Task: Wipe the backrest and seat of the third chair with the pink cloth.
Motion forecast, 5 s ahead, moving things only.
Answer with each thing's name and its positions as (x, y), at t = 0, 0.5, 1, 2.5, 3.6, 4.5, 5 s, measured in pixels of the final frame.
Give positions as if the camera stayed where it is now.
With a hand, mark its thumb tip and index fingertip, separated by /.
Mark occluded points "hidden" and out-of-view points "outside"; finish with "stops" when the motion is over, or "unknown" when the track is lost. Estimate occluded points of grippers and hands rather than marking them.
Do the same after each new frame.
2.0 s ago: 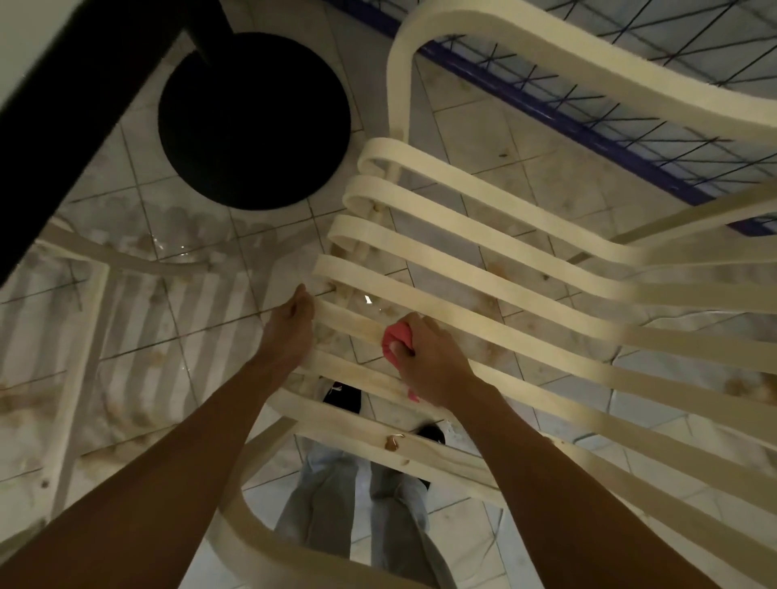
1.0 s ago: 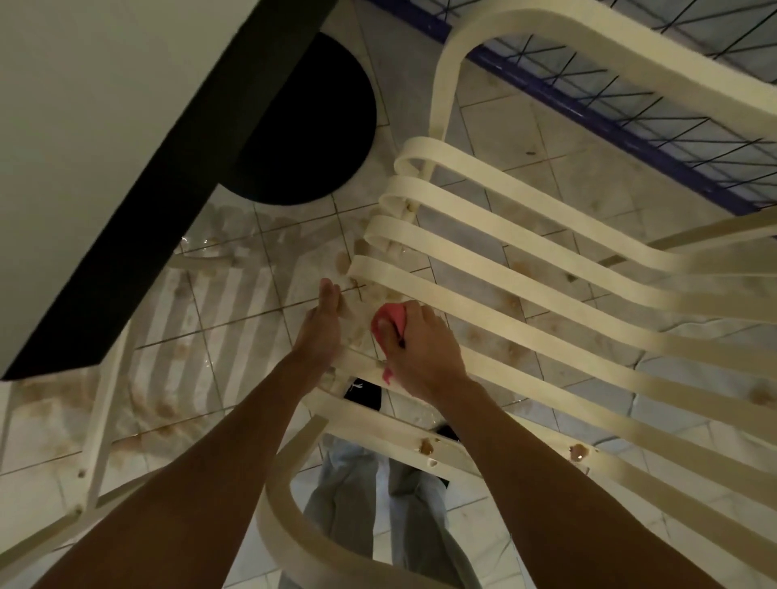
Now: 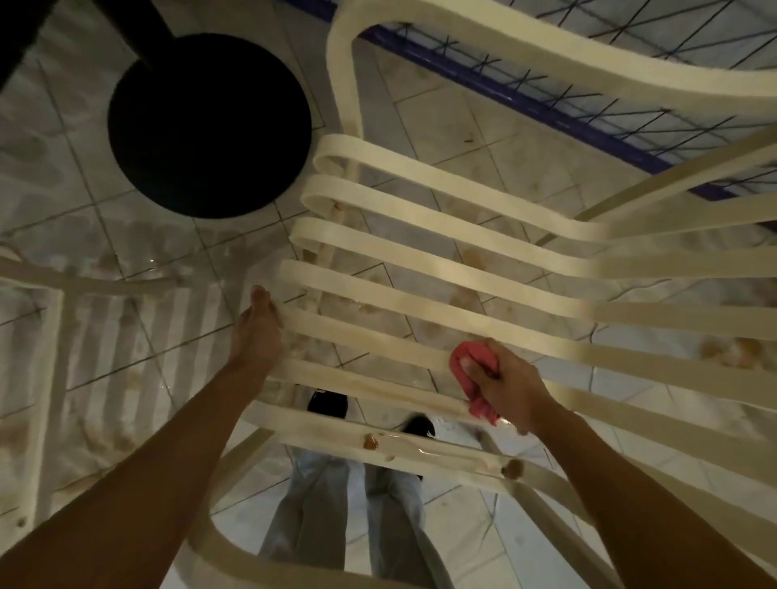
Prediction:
pink cloth: (474, 369) (521, 382) (545, 407) (501, 421) (489, 420) (443, 401) (394, 398)
left hand: (258, 285)/(283, 294) (360, 289)/(336, 258) (434, 362)/(438, 306) (439, 362)/(437, 307) (435, 360)/(438, 307) (310, 307)/(284, 272) (297, 305)/(275, 278)
right hand: (463, 356)/(463, 354) (512, 371)/(513, 370) (535, 400)/(536, 396) (501, 420)/(492, 418) (480, 413)/(476, 401) (435, 400)/(431, 387) (389, 398)/(382, 395)

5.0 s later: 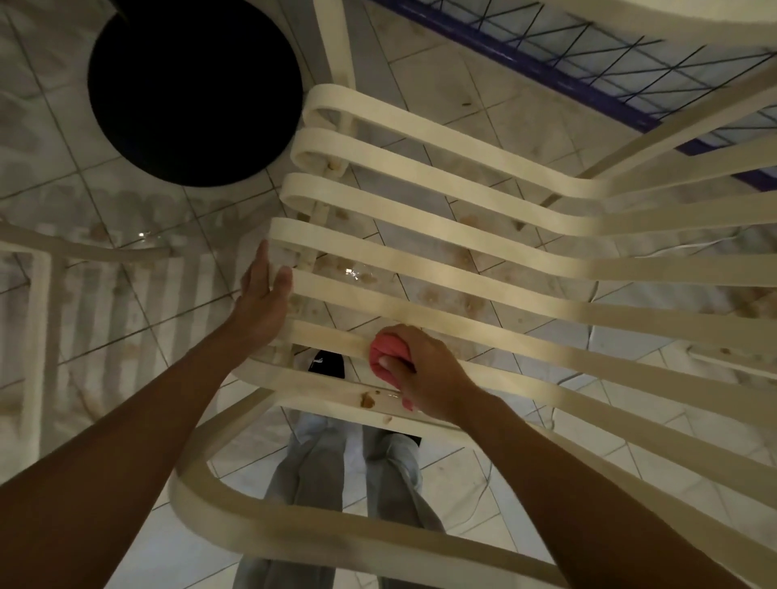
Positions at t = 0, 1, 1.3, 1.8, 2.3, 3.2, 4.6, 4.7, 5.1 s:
pink cloth: (388, 356) (366, 350) (306, 332) (273, 323) (454, 370) (526, 380) (520, 416) (515, 417) (503, 422)
left hand: (287, 263)/(265, 239) (263, 258)/(273, 265) (250, 252)/(294, 268) (214, 241)/(265, 267) (246, 257)/(275, 267) (427, 325)/(422, 267) (420, 337)/(422, 288) stops
right hand: (383, 355)/(376, 352) (348, 343)/(356, 338) (291, 329)/(300, 332) (254, 316)/(268, 320) (440, 362)/(441, 363) (519, 400)/(527, 372) (515, 455)/(508, 400) (507, 453)/(504, 409) (495, 447)/(489, 417)

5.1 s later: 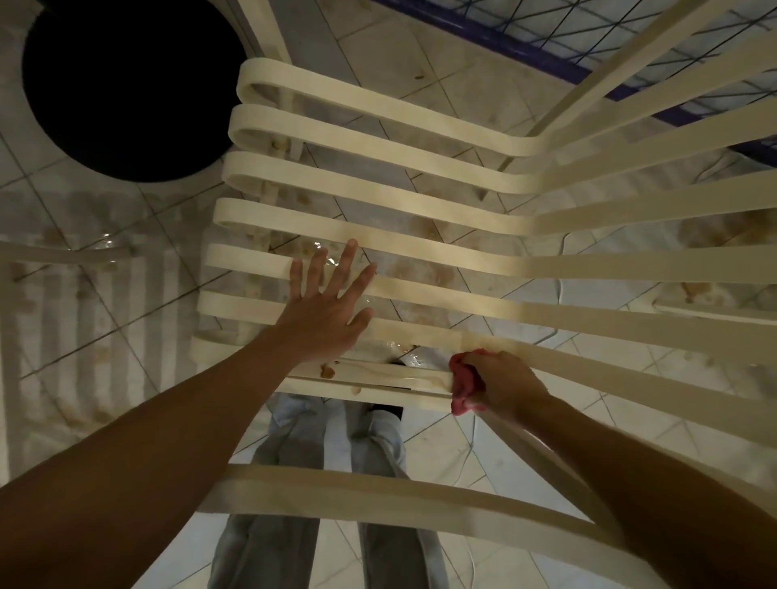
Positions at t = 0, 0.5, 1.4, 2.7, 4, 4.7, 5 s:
pink cloth: (465, 381) (450, 389) (405, 377) (459, 386) (363, 374) (278, 365) (332, 370)
left hand: (371, 305)/(373, 258) (375, 322)/(374, 262) (377, 322)/(376, 263) (376, 321)/(373, 263) (250, 277)/(210, 246) (239, 280)/(204, 254) (239, 280)/(203, 254)
right hand: (458, 406)/(453, 379) (455, 398)/(446, 386) (406, 381)/(406, 380) (464, 387)/(463, 396) (354, 380)/(359, 374) (273, 364)/(289, 351) (324, 368)/(344, 366)

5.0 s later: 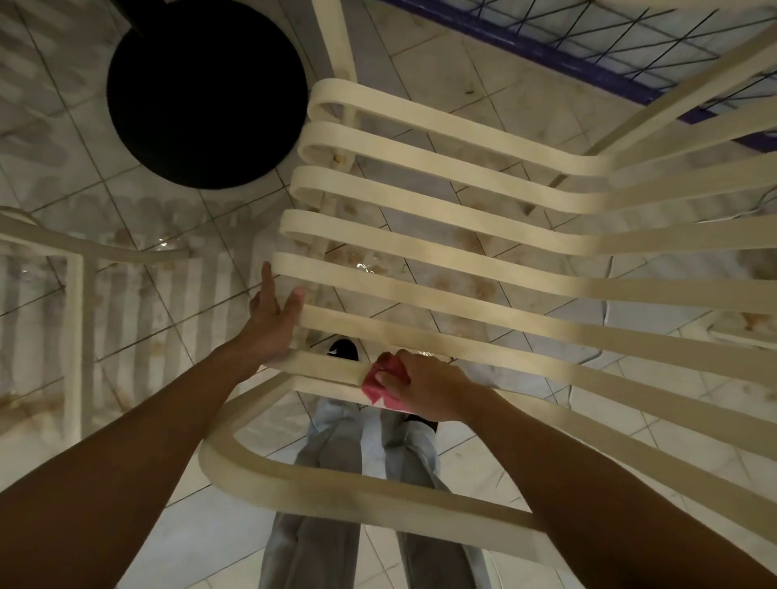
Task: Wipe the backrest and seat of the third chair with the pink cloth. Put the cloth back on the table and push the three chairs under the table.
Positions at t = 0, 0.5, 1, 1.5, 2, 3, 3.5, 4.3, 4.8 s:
pink cloth: (384, 379) (317, 365) (484, 397) (540, 394) (554, 385) outside outside outside outside
left hand: (300, 287)/(267, 260) (304, 282)/(268, 255) (301, 285)/(268, 261) (318, 308)/(313, 285) (637, 392)/(622, 323) unknown
right hand: (377, 376)/(394, 375) (315, 364)/(330, 360) (477, 403)/(489, 397) (549, 392)/(548, 398) unknown

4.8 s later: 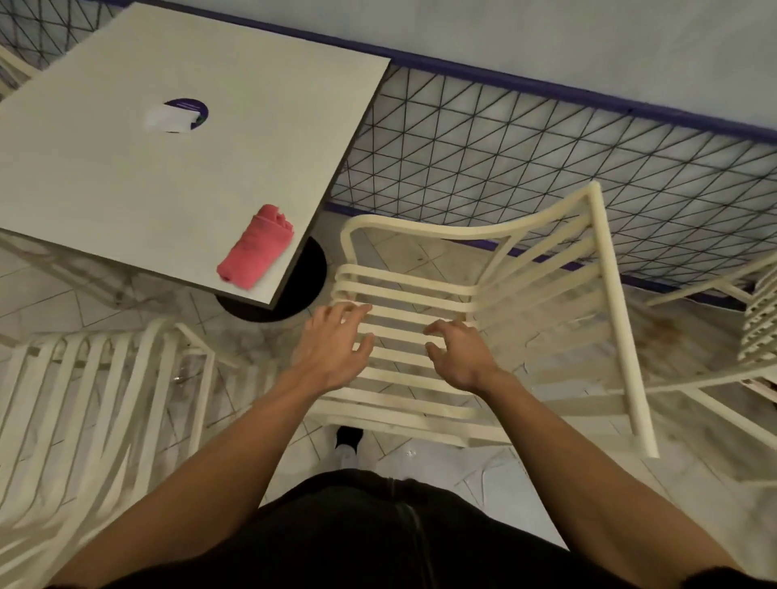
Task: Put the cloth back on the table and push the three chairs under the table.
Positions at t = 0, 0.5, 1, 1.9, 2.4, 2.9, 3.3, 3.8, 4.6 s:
cream slatted armchair: (474, 325) (474, 325) (473, 342) (463, 330) (457, 301) (450, 273) (449, 247) (447, 241) (447, 241)
left hand: (371, 331)/(369, 303) (375, 406)/(372, 397) (360, 411)/(359, 423) (334, 373)/(336, 379) (327, 331)/(331, 336) (326, 290)/(328, 297) (331, 268)/(332, 277) (331, 277)/(334, 281) (280, 311)/(286, 305)
right hand: (428, 346)/(425, 334) (443, 411)/(440, 407) (446, 424)/(439, 438) (423, 400)/(425, 405) (416, 356)/(410, 362) (408, 314)/(406, 323) (410, 287)/(410, 298) (411, 282)/(408, 291) (344, 313)/(336, 312)

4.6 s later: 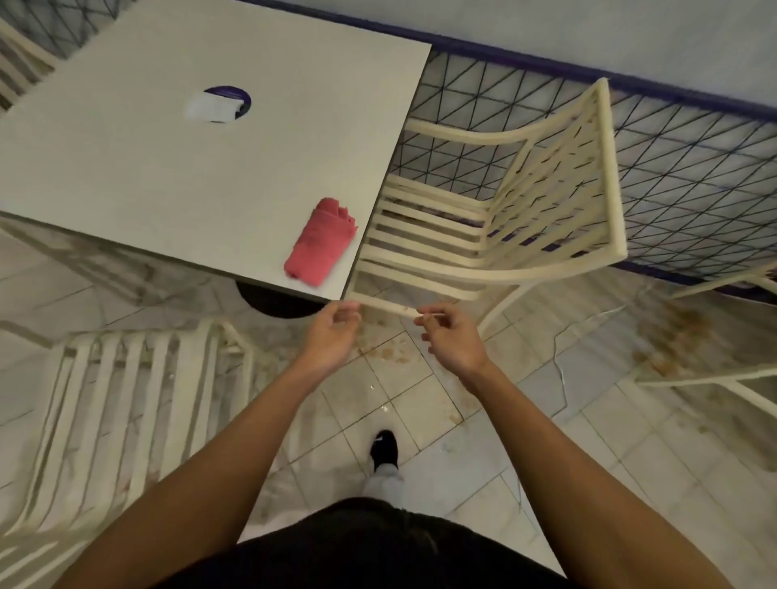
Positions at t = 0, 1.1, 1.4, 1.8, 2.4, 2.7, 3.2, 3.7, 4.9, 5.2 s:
cream slatted armchair: (109, 443) (109, 443) (137, 433) (151, 426) (154, 432) (168, 421) (194, 392) (202, 373) (226, 341) (235, 346)
left hand: (356, 313)/(360, 306) outside outside outside outside outside outside outside outside outside
right hand: (426, 315)/(417, 314) outside outside outside outside outside outside outside outside/(33, 494) outside/(31, 464)

